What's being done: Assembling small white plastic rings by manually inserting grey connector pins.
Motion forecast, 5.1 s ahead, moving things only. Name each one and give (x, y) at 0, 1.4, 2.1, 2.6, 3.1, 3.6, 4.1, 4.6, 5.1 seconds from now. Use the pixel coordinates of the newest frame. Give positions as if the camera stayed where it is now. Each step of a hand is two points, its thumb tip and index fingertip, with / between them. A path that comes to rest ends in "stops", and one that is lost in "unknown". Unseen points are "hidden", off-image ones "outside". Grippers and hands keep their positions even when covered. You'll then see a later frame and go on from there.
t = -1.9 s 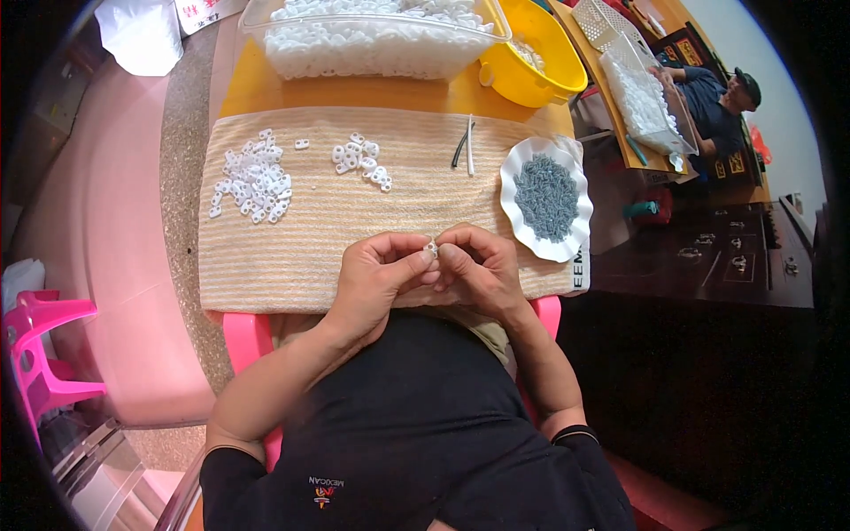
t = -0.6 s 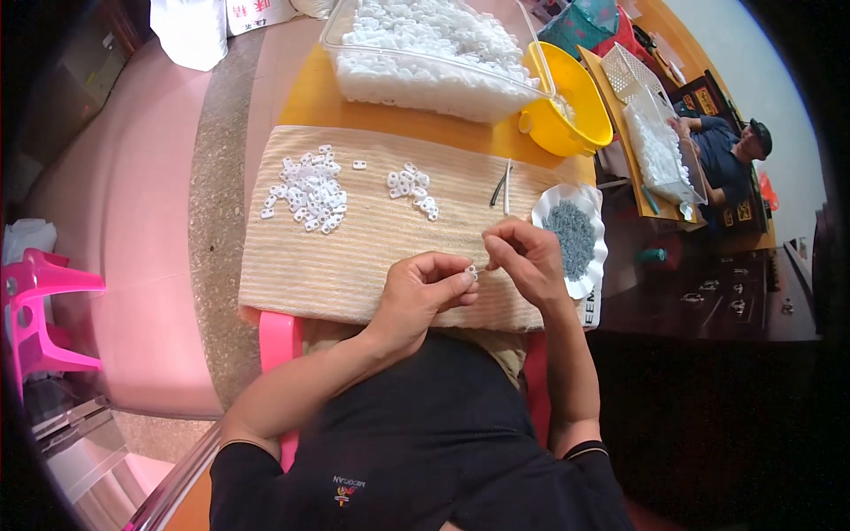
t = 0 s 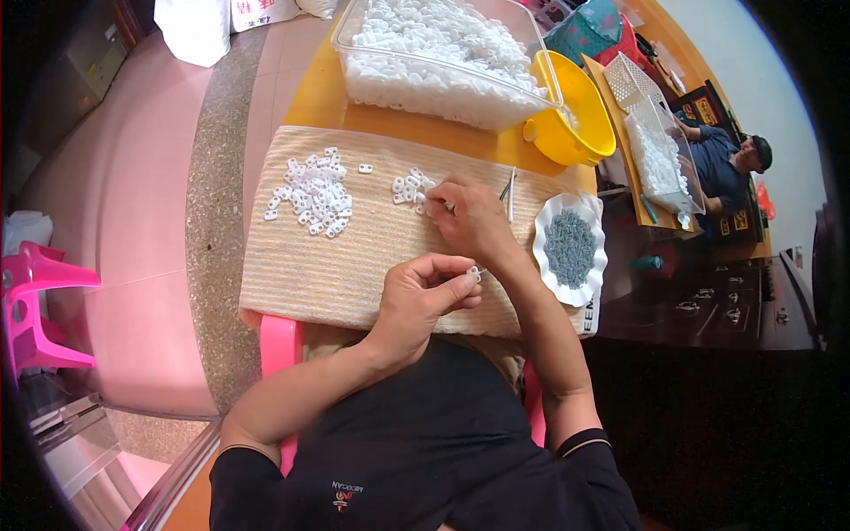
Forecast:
right hand: (434, 205)/(436, 197) (467, 253)/(456, 240) (469, 265)/(455, 247) (466, 264)/(452, 252) (468, 270)/(454, 246) (477, 265)/(468, 244) (477, 267)/(468, 244) (477, 267)/(467, 246) (472, 271)/(463, 250)

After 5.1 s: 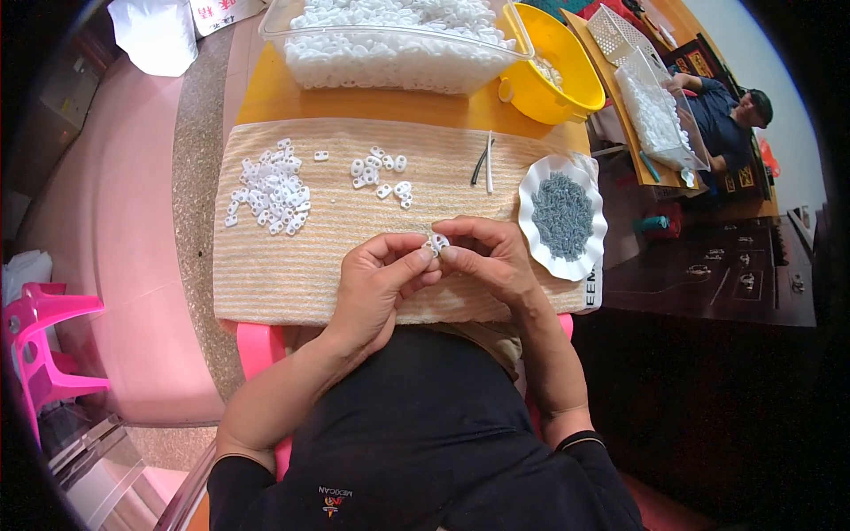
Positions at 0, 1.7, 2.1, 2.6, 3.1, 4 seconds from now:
left hand: (424, 252)/(424, 241) (428, 256)/(429, 247) (431, 253)/(429, 249) (436, 263)/(429, 264) (431, 256)/(429, 257) (409, 237)/(412, 238)
right hand: (447, 254)/(436, 230) (447, 261)/(436, 238) (447, 261)/(434, 238) (447, 274)/(434, 250) (444, 267)/(440, 247) (459, 208)/(457, 196)

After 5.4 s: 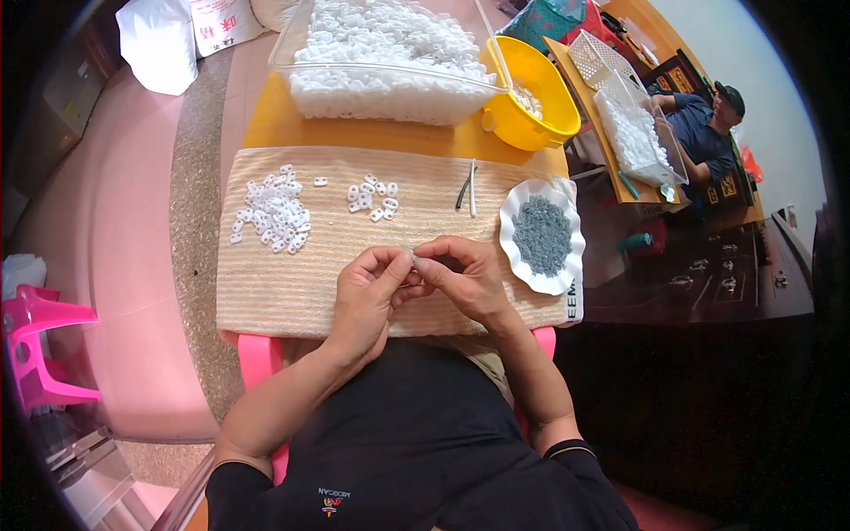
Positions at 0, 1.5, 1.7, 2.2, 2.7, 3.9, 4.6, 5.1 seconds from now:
white plastic ring piece: hidden (415, 266) (410, 262) (411, 264) (413, 265) (425, 273) (432, 279) (432, 280)
left hand: (404, 255)/(409, 256) (417, 271)/(416, 259) (415, 269)/(413, 255) (417, 271)/(414, 258) (417, 272)/(413, 258) (425, 280)/(427, 266) (428, 283)/(432, 272) (430, 284)/(433, 273)
right hand: (421, 263)/(413, 257) (478, 289)/(477, 276) (502, 277)/(504, 265) (503, 293)/(505, 285) (502, 292)/(508, 289) (452, 282)/(446, 274) (444, 282)/(439, 276) (445, 281)/(439, 276)

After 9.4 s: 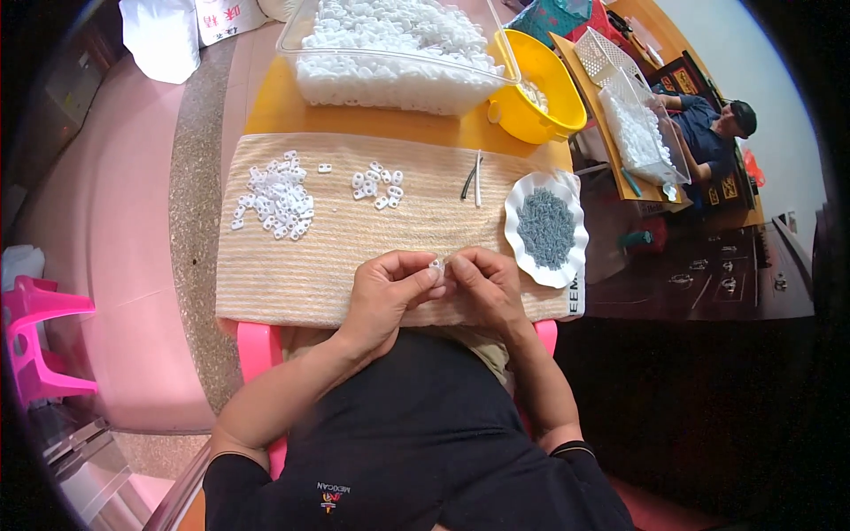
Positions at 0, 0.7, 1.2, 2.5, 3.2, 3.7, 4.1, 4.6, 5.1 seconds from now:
white plastic ring piece: (437, 265) (421, 250) (421, 251) (424, 252) (428, 257) (431, 258) stops
white two-hole plastic piece: hidden hidden hidden (443, 239) (445, 250) (448, 250) (448, 252) (442, 258) (442, 262)
left hand: (433, 272)/(436, 260) (417, 255)/(418, 243) (416, 257)/(417, 244) (418, 257)/(419, 247) (425, 261)/(427, 254) (426, 262)/(428, 255) (428, 263)/(429, 256) stops
right hand: (456, 260)/(448, 267) (408, 182)/(404, 170) (433, 203)/(428, 193) (446, 252)/(440, 228) (447, 261)/(439, 240) (450, 262)/(442, 240) (451, 263)/(442, 242) (446, 270)/(438, 247) (445, 274)/(438, 250)

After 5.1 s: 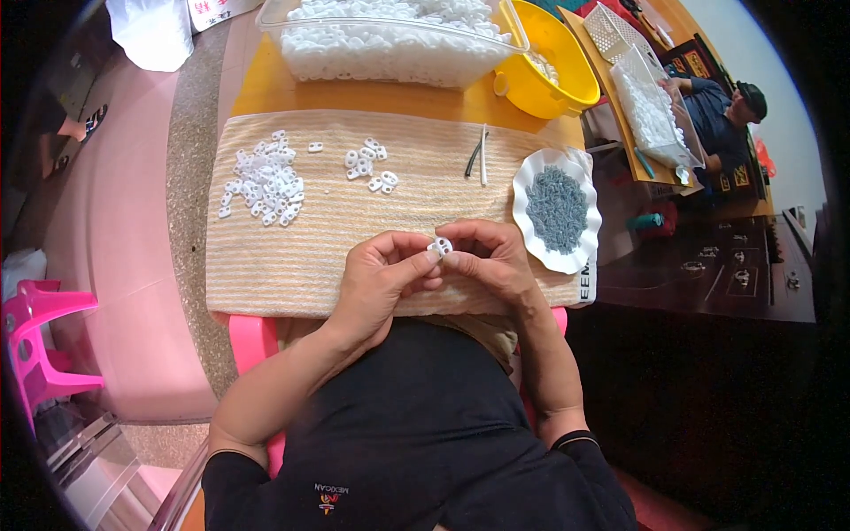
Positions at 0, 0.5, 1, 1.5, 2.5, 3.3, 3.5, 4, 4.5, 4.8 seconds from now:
white plastic ring piece: (434, 248) (438, 249) (440, 253) (441, 254) (453, 260) hidden hidden hidden hidden hidden
white two-hole plastic piece: (444, 246) (446, 247) (447, 251) (447, 253) (454, 259) hidden hidden hidden hidden hidden
left hand: (431, 254)/(433, 246) (433, 255)/(436, 247) (432, 257)/(436, 250) (436, 258)/(429, 258) (437, 259)/(436, 259) (437, 250)/(435, 255) (434, 255)/(435, 258) (446, 264)/(447, 263) stops
right hand: (448, 259)/(439, 233) (452, 258)/(441, 236) (452, 262)/(442, 239) (451, 266)/(440, 244) (448, 274)/(452, 259) (583, 57)/(593, 51) (517, 32)/(526, 18) (431, 31)/outside (418, 28)/(420, 12) (420, 11)/(432, 8)

